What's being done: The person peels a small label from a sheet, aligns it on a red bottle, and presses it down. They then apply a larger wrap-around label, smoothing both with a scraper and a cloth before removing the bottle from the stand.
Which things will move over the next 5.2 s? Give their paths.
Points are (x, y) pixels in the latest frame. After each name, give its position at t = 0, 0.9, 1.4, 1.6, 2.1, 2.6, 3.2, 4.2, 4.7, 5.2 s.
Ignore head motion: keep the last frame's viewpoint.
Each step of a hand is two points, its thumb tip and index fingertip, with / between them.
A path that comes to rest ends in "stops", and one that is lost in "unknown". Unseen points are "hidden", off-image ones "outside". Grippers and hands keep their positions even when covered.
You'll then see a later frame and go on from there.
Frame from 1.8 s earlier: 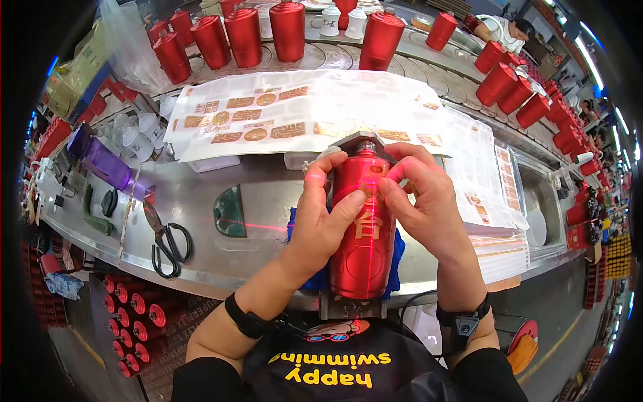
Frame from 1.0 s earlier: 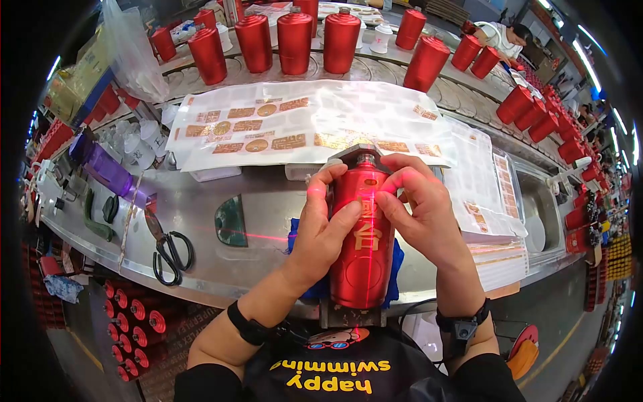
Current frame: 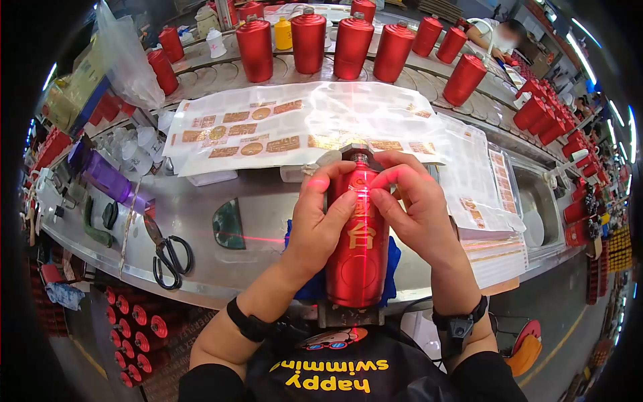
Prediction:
small gold character label: (362, 216) (366, 220) (379, 225) (393, 221) (455, 160) (466, 141) (458, 152) (360, 215) stops
yellow scraper: hidden (415, 203) (434, 214) hidden hidden hidden hidden (397, 188) stops
left hand: (351, 196)/(350, 170) (357, 215)/(354, 183) (366, 219)/(361, 211) (368, 221)/(372, 201) (339, 229)/(326, 194) (343, 234)/(324, 192) (340, 232)/(326, 195) (361, 233)/(330, 185) (359, 233)/(330, 186) (350, 224)/(330, 185)
right hand: (374, 193)/(377, 185) (380, 200)/(384, 194) (395, 220)/(407, 207) (406, 212)/(412, 203) (455, 147)/(459, 147) (471, 132)/(473, 136) (460, 146)/(464, 145) (369, 189)/(379, 190) stops

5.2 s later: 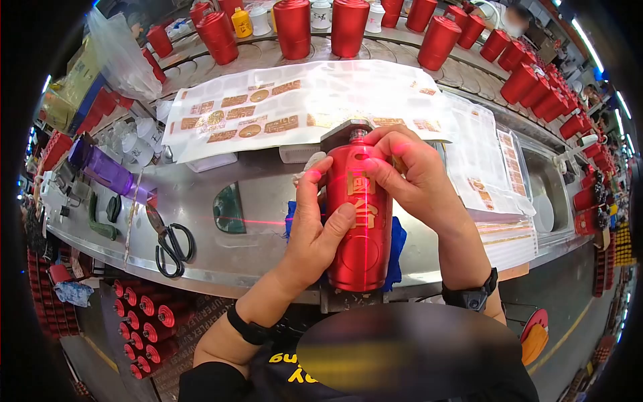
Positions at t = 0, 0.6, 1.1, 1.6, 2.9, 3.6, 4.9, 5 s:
yellow scraper: (398, 164) (398, 164) (410, 185) (421, 206) (412, 229) hidden (408, 189) (408, 190)
left hand: (350, 203)/(329, 163) (351, 203)/(330, 162) (355, 207)/(329, 160) (356, 206)/(330, 159) (379, 195)/(346, 135) (371, 196)/(344, 138) (365, 182)/(335, 141) (365, 185)/(334, 142)
right hand: (366, 164)/(378, 165) (366, 164)/(377, 163) (393, 155)/(389, 142) (384, 236)/(387, 198) (418, 203)/(406, 196) (402, 222)/(389, 191) (396, 211)/(376, 185) (397, 210)/(375, 183)

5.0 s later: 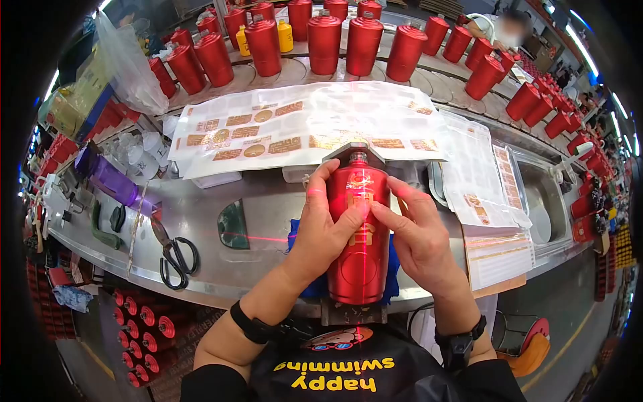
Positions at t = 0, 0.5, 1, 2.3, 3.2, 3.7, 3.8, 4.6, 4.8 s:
yellow scraper: (404, 209) (406, 204) (407, 199) (398, 204) hidden hidden hidden (377, 181) (392, 155)
left hand: (364, 205)/(335, 164) (359, 222)/(356, 177) (347, 200)/(337, 166) (362, 208)/(328, 166) (363, 203)/(335, 167) (350, 189)/(340, 166) (348, 187)/(341, 166) (339, 217)/(311, 173) (338, 226)/(310, 179)
right hand: (394, 228)/(373, 203) (416, 204)/(415, 175) (399, 178)/(394, 166) (390, 227)/(370, 200) (401, 227)/(382, 190) (394, 225)/(373, 195) (394, 224)/(373, 194) (374, 153)/(375, 137) (387, 141)/(390, 124)

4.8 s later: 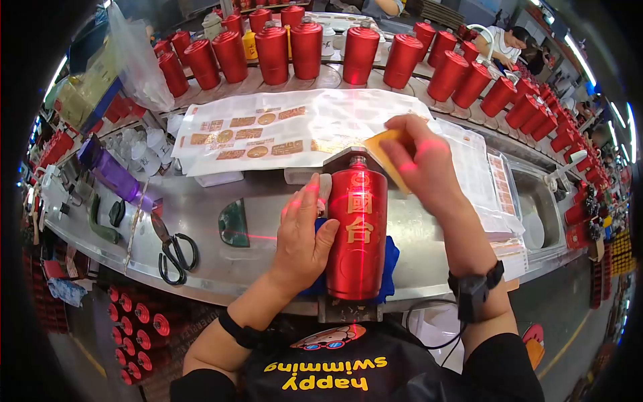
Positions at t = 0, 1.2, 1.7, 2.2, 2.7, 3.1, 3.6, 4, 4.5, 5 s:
yellow scraper: (390, 159) (399, 227) (359, 260) (378, 214) (396, 235) (447, 208) hidden hidden hidden hidden
gold wrap-around label with medallion: (352, 143) (352, 143) (352, 143) (352, 143) (352, 143) (352, 143) (362, 146) (367, 137) (372, 144) (382, 156)
left hand: (338, 224)/(313, 179) (378, 311)/(389, 259) (357, 294)/(329, 232) (359, 294)/(333, 232) (362, 304)/(335, 233) (375, 277)/(386, 225) (362, 311)/(369, 271) (357, 304)/(368, 272) stops
right hand: (385, 145)/(389, 129) (399, 218)/(404, 207) (359, 246)/(356, 236) (382, 218)/(386, 206) (399, 221)/(398, 214) (456, 192)/(448, 180) (421, 155)/(396, 149) (393, 134)/(367, 124) (396, 148)/(385, 144) (405, 166)/(401, 162)

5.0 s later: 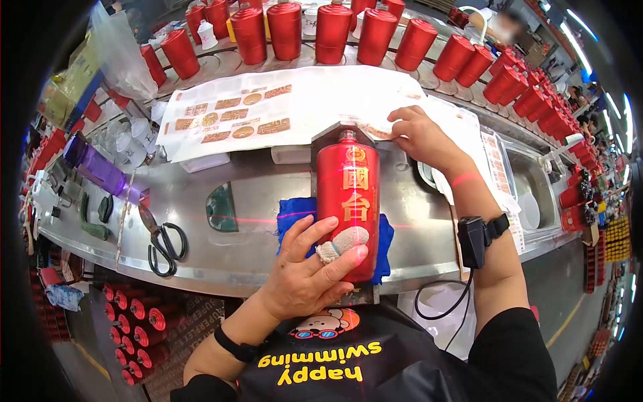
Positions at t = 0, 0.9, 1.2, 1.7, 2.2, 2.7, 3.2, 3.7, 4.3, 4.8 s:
gold wrap-around label with medallion: (374, 131) (358, 144) (365, 151) (384, 152) (354, 116) (331, 99) (361, 109) (348, 261) (355, 251) (358, 247)
left hand: (355, 286)/(364, 250) (357, 95)/(371, 124) (359, 127)/(368, 138) (359, 149)/(345, 165) (306, 96)/(305, 114) (286, 95)/(281, 107) (337, 125)/(337, 75) (332, 247)/(325, 244) (335, 239)/(328, 243) (335, 237)/(324, 243)
right hand: (398, 142)/(394, 138) (364, 146)/(362, 135) (385, 160)/(375, 143) (398, 141)/(366, 152) (393, 132)/(382, 131) (379, 104)/(382, 99) (363, 106)/(379, 102) (393, 252)/(401, 252) (392, 245)/(397, 251) (391, 241)/(395, 247)

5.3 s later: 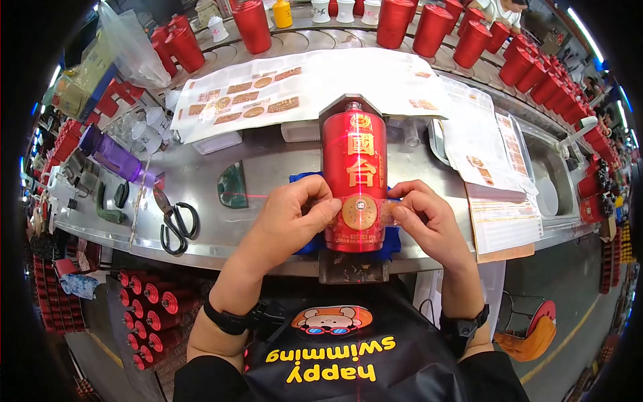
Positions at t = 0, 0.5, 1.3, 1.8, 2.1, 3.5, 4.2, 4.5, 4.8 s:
right hand: (394, 212)/(399, 219) (389, 212)/(391, 217) (389, 210)/(391, 216) (389, 210)/(390, 216) (389, 210)/(391, 216) (388, 209)/(390, 215) (378, 221)/(392, 216) stops

